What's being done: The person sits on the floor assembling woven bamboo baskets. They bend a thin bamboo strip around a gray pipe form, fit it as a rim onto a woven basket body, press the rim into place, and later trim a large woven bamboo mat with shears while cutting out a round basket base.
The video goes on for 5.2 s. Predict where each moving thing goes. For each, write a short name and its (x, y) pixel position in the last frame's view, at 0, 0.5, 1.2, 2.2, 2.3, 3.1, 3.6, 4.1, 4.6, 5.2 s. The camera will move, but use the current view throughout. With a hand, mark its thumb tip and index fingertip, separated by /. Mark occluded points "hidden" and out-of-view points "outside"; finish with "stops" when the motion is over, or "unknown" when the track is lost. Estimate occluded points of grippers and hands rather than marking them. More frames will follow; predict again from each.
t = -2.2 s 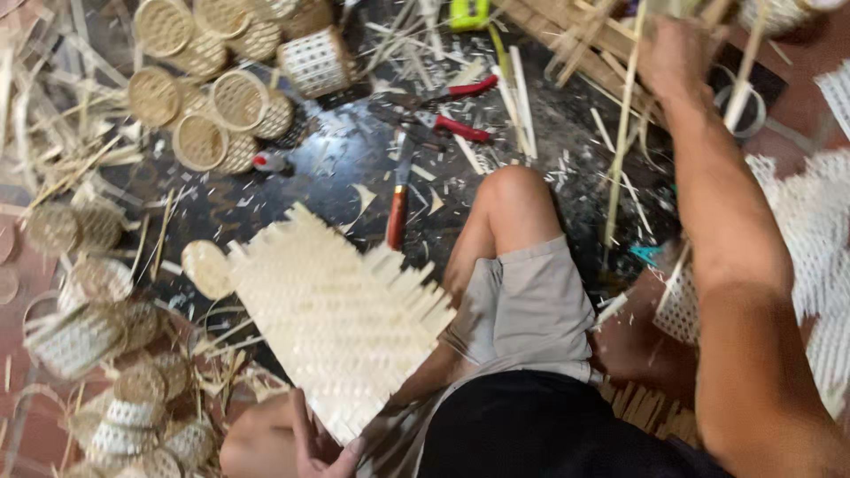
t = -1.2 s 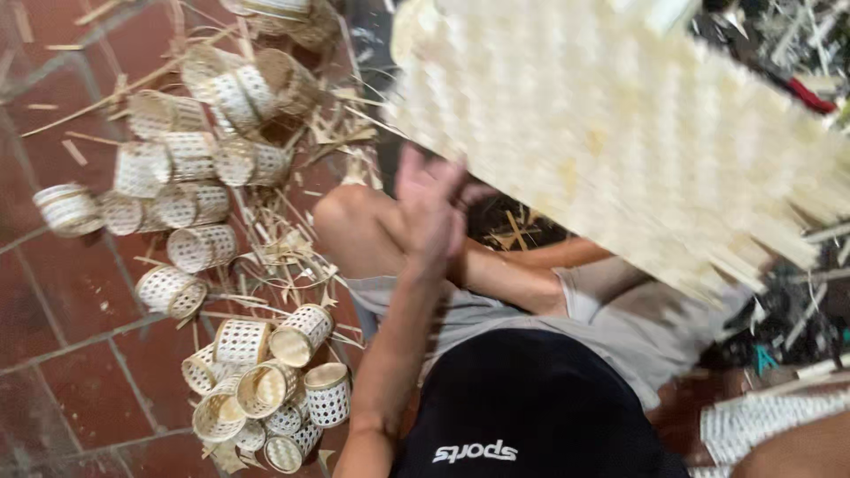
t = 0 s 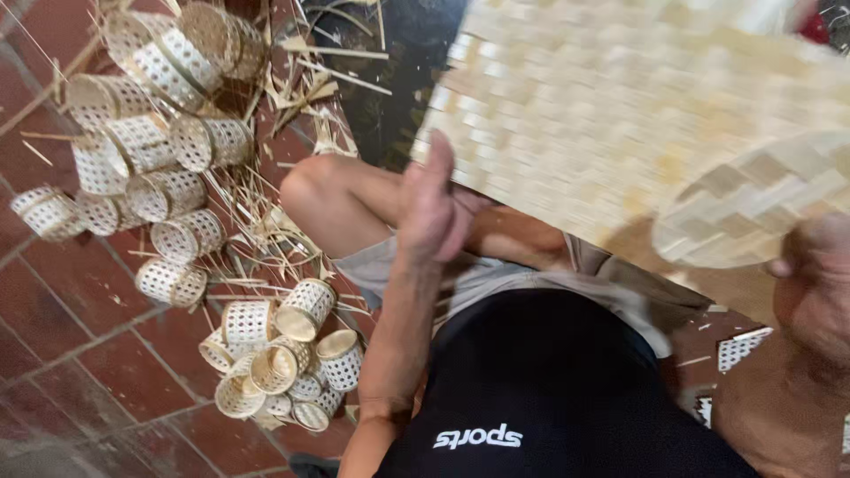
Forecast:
large woven bamboo mat: (651, 133) (659, 181) (661, 188) (654, 194) (648, 191) (644, 181) (649, 190) (648, 191) (643, 192) (366, 78)
round woven bamboo disc: (757, 202) (543, 179) (535, 195) (526, 212) (528, 213) (525, 188) (526, 195) (524, 196) (511, 199) (279, 181)
left hand: (441, 139)/(482, 119) (478, 176)/(536, 161) (532, 211)/(543, 191) (478, 191)/(518, 172) (468, 184)/(516, 169) (522, 203)/(531, 179) (513, 192)/(520, 168) (493, 190)/(526, 172) (513, 203)/(512, 178) (286, 186)/(279, 156)
right hand: (780, 208)/(780, 169) (573, 172)/(580, 152) (512, 231)/(554, 156) (518, 244)/(537, 197) (533, 245)/(538, 214) (524, 220)/(544, 159) (526, 228)/(551, 157) (504, 236)/(550, 155) (500, 226)/(532, 164) (747, 20)/(748, 0)

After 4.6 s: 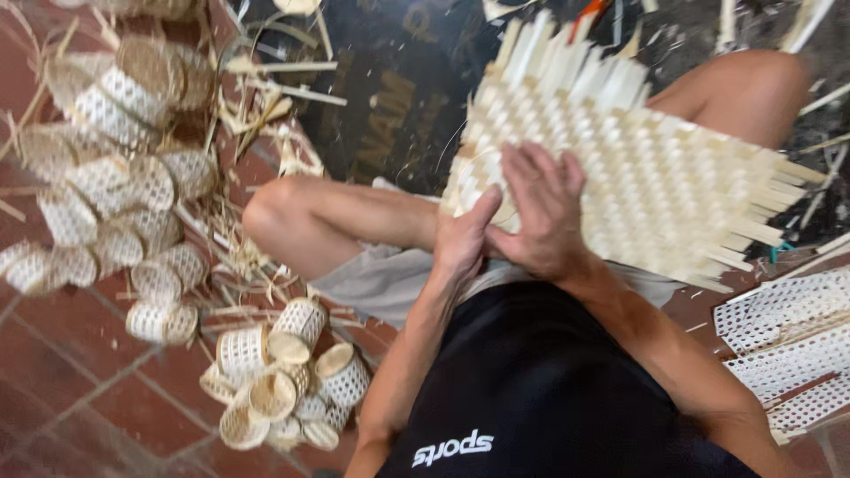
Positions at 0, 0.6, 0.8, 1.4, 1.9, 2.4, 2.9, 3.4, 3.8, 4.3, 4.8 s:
large woven bamboo mat: (624, 166) (325, 85) (226, 83) outside outside outside outside (667, 12) (669, 15) (651, 56) (619, 81)
round woven bamboo disc: (491, 190) (253, 204) (207, 240) (247, 94) (430, 75) (503, 45) (528, 94) (513, 123) (512, 127) (494, 155) (484, 169)
large dark metal shears: hidden hidden hidden hidden hidden outside (593, 191) (587, 207) (580, 193) (561, 209) (552, 211)
left hand: (494, 193)/(491, 167) (260, 209)/(250, 178) (212, 236)/(207, 201) (255, 104)/(264, 61) (419, 95)/(439, 62) (495, 59)/(501, 12) (514, 104)/(539, 83) (500, 138)/(527, 102) (500, 144)/(529, 119) (489, 168)/(495, 136) (474, 183)/(485, 160)
right hand: (483, 219)/(505, 153) outside outside (671, 260)/(685, 252) (801, 190)/outside (827, 238)/outside (552, 223)/(566, 145) (546, 248)/(549, 174) (547, 225)/(548, 191) (533, 251)/(530, 193) (529, 255)/(528, 199)

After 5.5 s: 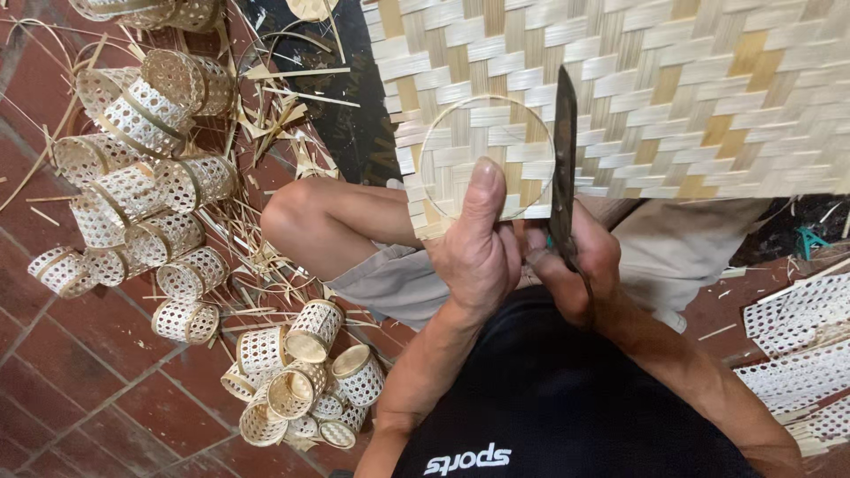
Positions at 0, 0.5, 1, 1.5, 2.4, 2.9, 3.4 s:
large woven bamboo mat: (624, 86) (616, 70) (618, 85) (643, 66) (627, 72) (592, 84) (568, 75)
round woven bamboo disc: (486, 159) (471, 154) (467, 157) (473, 150) (454, 176) (443, 210) (439, 222)
large dark metal shears: (563, 206) (548, 196) (545, 198) (562, 177) (550, 194) (546, 207) (548, 210)
left hand: (480, 171)/(485, 158) (468, 163)/(460, 129) (462, 165)/(452, 131) (473, 157)/(466, 124) (451, 185)/(457, 152) (439, 220)/(451, 185) (433, 232)/(449, 196)
right hand: (539, 248)/(529, 225) (536, 251)/(531, 241) (537, 247)/(530, 239) (565, 235)/(533, 210) (547, 253)/(519, 222) (555, 267)/(512, 219) (559, 267)/(523, 230)

